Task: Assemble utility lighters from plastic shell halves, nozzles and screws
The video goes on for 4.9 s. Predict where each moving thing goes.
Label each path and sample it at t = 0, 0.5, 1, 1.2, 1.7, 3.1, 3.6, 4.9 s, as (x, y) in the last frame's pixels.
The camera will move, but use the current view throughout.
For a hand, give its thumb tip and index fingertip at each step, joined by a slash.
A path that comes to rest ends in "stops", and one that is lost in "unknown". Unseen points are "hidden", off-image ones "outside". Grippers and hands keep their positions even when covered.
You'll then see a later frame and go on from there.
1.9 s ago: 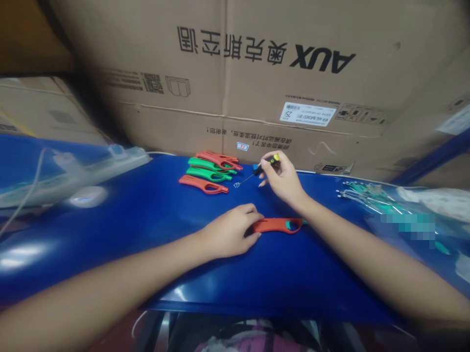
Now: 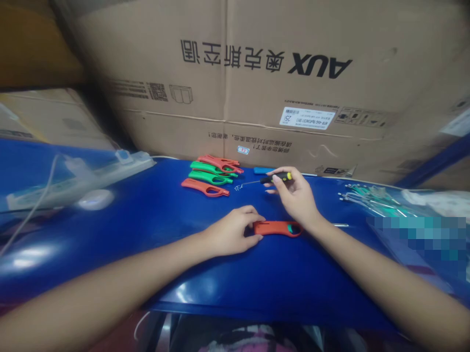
black and yellow screwdriver: (269, 179) (286, 178) (303, 197) (304, 198) (305, 198) (310, 200) (302, 205) (279, 202)
orange utility lighter: (278, 228) (279, 228) (287, 230) (289, 229) (289, 230) (285, 231) stops
tiny silver screw: (242, 185) (250, 187) (267, 218) (267, 222) (268, 223) (271, 229) stops
left hand: (260, 237)/(270, 224) (261, 238)/(271, 224) (279, 238)/(273, 217) (278, 230)/(275, 224) (273, 226)/(273, 228) (275, 247)/(275, 223) (265, 244)/(271, 225) (268, 246)/(272, 231)
right hand: (274, 177)/(274, 173) (296, 168)/(297, 168) (318, 177)/(312, 183) (318, 177)/(312, 184) (320, 178)/(314, 184) (299, 212)/(318, 176) (289, 221)/(305, 186) (286, 198)/(268, 179)

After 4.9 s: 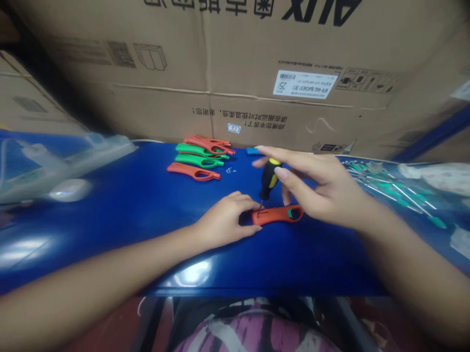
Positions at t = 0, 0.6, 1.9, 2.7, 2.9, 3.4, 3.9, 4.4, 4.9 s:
black and yellow screwdriver: (268, 182) (269, 184) (281, 186) (279, 181) (284, 184) (279, 180) (284, 183) (277, 183) (279, 186)
left hand: (260, 228)/(264, 213) (260, 229)/(265, 214) (260, 228)/(268, 220) (260, 229)/(269, 217) (260, 229)/(267, 220) (260, 229)/(266, 217) (260, 229)/(263, 222) (260, 229)/(263, 220) (260, 229)/(265, 219)
right hand: (276, 178)/(255, 156) (273, 183)/(256, 159) (272, 190)/(262, 171) (280, 186)/(261, 165) (273, 193)/(266, 172) (284, 179)/(266, 158) (275, 191)/(265, 169) (280, 185)/(261, 164) (283, 185)/(266, 177)

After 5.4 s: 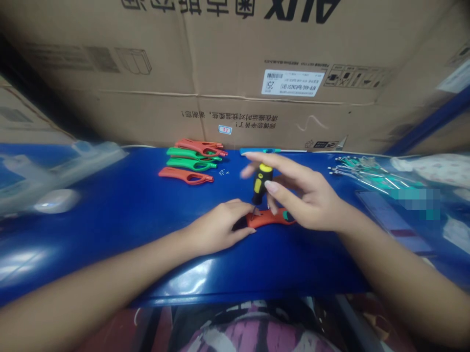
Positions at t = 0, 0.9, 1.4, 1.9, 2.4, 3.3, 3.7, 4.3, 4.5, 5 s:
black and yellow screwdriver: (260, 185) (315, 157) (331, 149) (344, 165) (332, 172) (339, 181) stops
orange utility lighter: (270, 217) (271, 213) (270, 183) (264, 169) (259, 157) stops
red lighter shell half: (211, 153) (211, 153) (211, 153) (211, 153) (212, 148) (213, 141) (258, 203) (262, 192) (262, 193) (258, 222)
red lighter shell half: hidden hidden hidden hidden hidden (213, 143) (262, 207) (266, 205) (264, 204) (258, 198)
left hand: (255, 232)/(260, 219) (250, 226)/(259, 210) (254, 185)/(257, 183) unknown
right hand: (266, 190)/(245, 167) (305, 159)/(317, 144) (323, 158)/(337, 143) (327, 184)/(329, 170) (326, 180)/(329, 169) (299, 181)/(296, 166) (275, 211)/(274, 211) (283, 185)/(281, 189) (286, 181)/(289, 188) (276, 214)/(295, 213)

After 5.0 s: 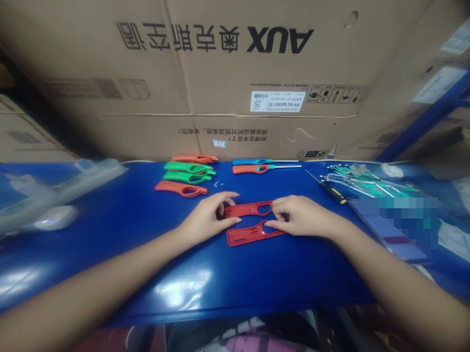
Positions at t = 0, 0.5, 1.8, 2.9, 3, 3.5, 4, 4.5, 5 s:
metal nozzle with teal collar and tube: hidden hidden hidden (345, 163) (323, 166) (277, 210) (280, 210) (282, 231) (282, 232)
left hand: (239, 219)/(238, 196) (240, 228)/(247, 218) (246, 234)/(253, 220) (245, 245)/(262, 228) (244, 246)/(261, 229) (241, 219)/(245, 210) (242, 225)/(251, 214) (250, 230)/(256, 224) (249, 231)/(257, 226)
right hand: (268, 225)/(287, 223) (267, 224)/(267, 220) (308, 183)/(297, 167) (343, 168)/(343, 168) (325, 174)/(323, 173) (276, 214)/(270, 213) (280, 215)/(275, 214) (289, 233)/(291, 235) (288, 232)/(290, 236)

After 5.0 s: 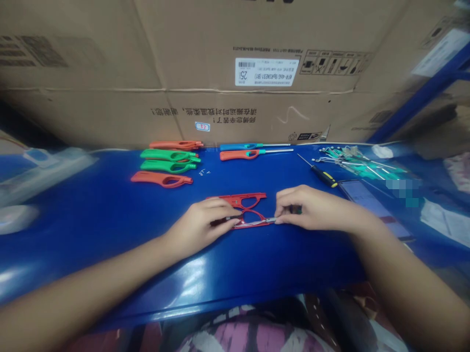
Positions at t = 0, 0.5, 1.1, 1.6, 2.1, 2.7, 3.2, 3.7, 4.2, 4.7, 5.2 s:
red lighter shell half: (244, 221) (242, 220) (239, 220) (235, 220) (234, 219) (234, 219) (235, 221) stops
metal nozzle with teal collar and tube: (272, 221) (271, 218) (264, 222) (257, 221) stops
left hand: (236, 222)/(245, 217) (236, 220)/(241, 214) (231, 220)/(237, 217) (229, 217)/(234, 217) (229, 216)/(234, 214) (231, 217)/(236, 218) (231, 220)/(233, 217) (231, 228)/(237, 216) (231, 227)/(242, 223) (229, 229)/(242, 229) (226, 235)/(241, 226)
right hand: (278, 221)/(279, 224) (273, 220)/(274, 220) (262, 222)/(270, 220) (250, 229)/(245, 224) (248, 222)/(250, 220) (250, 219)/(253, 218) (249, 217)/(252, 217) (249, 216)/(250, 220) (252, 218)/(254, 220) (257, 221)/(259, 221) (252, 215)/(252, 222)

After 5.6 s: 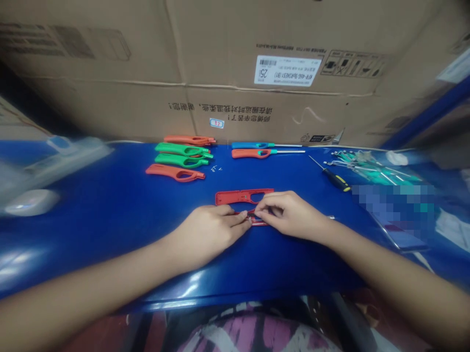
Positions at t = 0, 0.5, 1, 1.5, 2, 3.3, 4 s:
metal nozzle with teal collar and tube: (273, 221) (278, 221) (295, 218) stops
small teal plastic trigger: hidden hidden hidden hidden (401, 176) (282, 198) (269, 211)
left hand: (239, 231)/(251, 223) (239, 229)/(251, 223) (245, 229)/(251, 222) (247, 225)/(257, 219) (247, 225)/(257, 219) (249, 222)/(251, 224) (254, 223)/(253, 224)
right hand: (261, 213)/(258, 217) (260, 212)/(260, 217) (386, 181)/(378, 175) (382, 182)/(382, 176) (391, 181)/(396, 182) (280, 203)/(285, 197) (278, 213)/(284, 213)

